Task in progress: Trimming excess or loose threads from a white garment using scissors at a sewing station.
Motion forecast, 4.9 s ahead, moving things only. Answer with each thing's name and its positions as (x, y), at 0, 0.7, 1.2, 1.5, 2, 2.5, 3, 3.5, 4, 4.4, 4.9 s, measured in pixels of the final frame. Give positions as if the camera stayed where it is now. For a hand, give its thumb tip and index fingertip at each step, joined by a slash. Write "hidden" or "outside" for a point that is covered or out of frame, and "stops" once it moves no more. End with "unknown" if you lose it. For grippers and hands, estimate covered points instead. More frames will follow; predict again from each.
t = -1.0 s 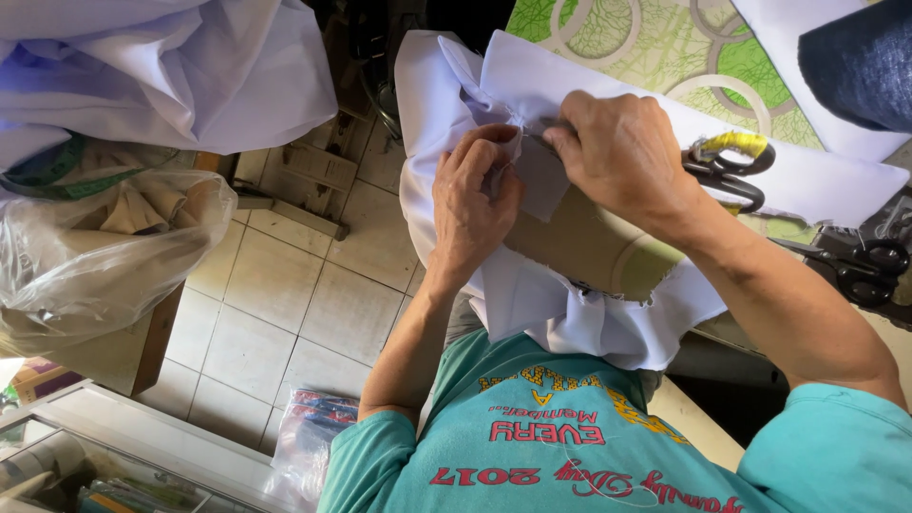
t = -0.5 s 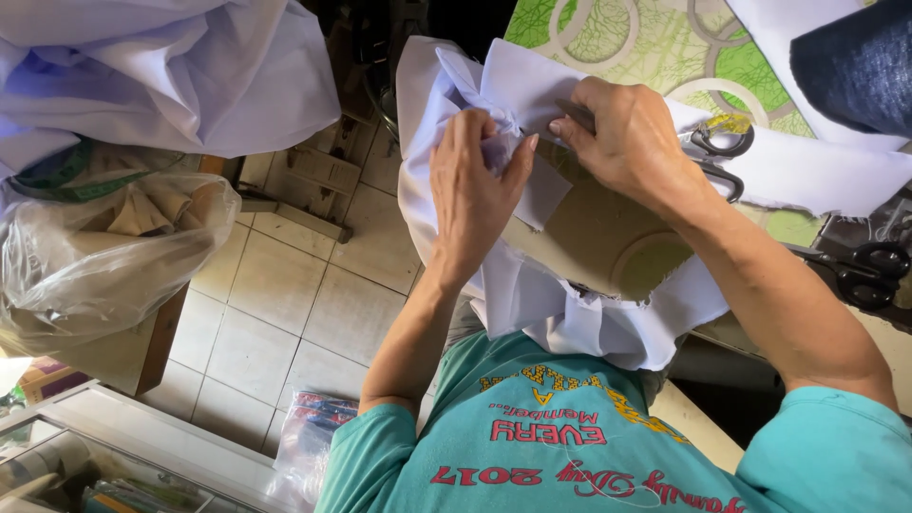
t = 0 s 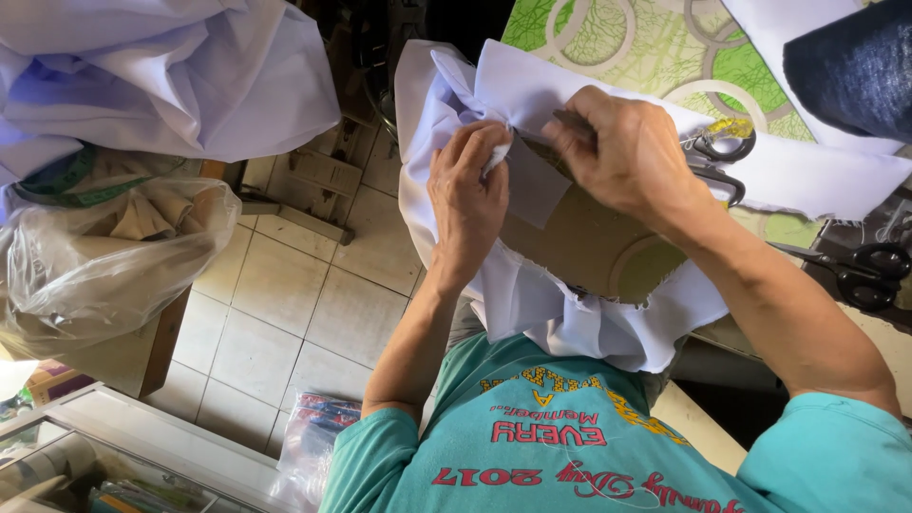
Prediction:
yellow-wrapped black scissors: (694, 155) (675, 157) (724, 183) (694, 217) (668, 204) (668, 205) (670, 205) (670, 203) (671, 209) (668, 205) (677, 219)
white collared garment: (513, 278) (513, 287) (523, 297) (518, 295) stops
left hand: (490, 166)/(509, 140) (497, 147)/(493, 151) (516, 161)/(523, 150) (515, 158)/(521, 157) stops
right hand: (557, 133)/(578, 131) (563, 154)/(574, 156) (602, 144)/(604, 147) (569, 168)/(574, 178) (556, 147)/(566, 184) (561, 148)/(566, 181) (560, 147)/(567, 178) (556, 147)/(566, 181) (556, 146)/(570, 179) (552, 148)/(567, 183) (555, 155)/(574, 179)

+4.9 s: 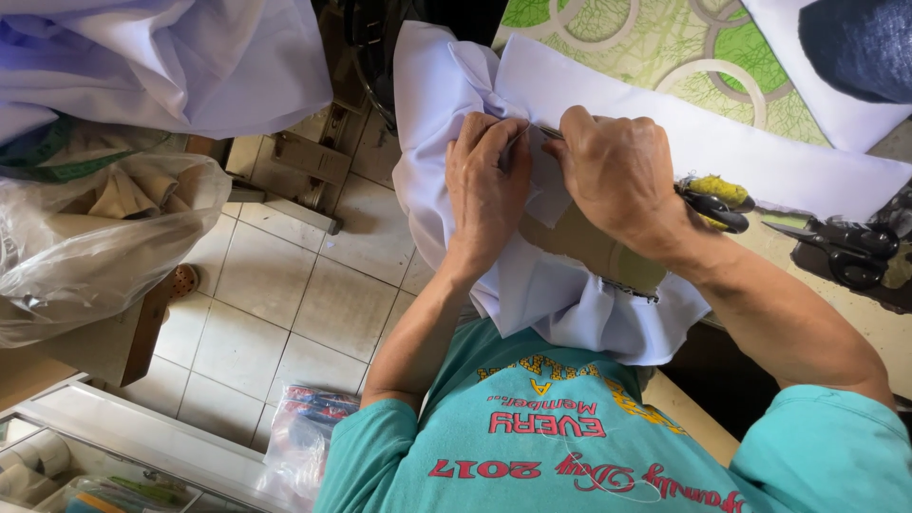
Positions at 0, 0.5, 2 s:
yellow-wrapped black scissors: (684, 195) (682, 184) (712, 163)
right hand: (561, 131)/(581, 156) (562, 128)/(577, 160) (581, 120)/(589, 132)

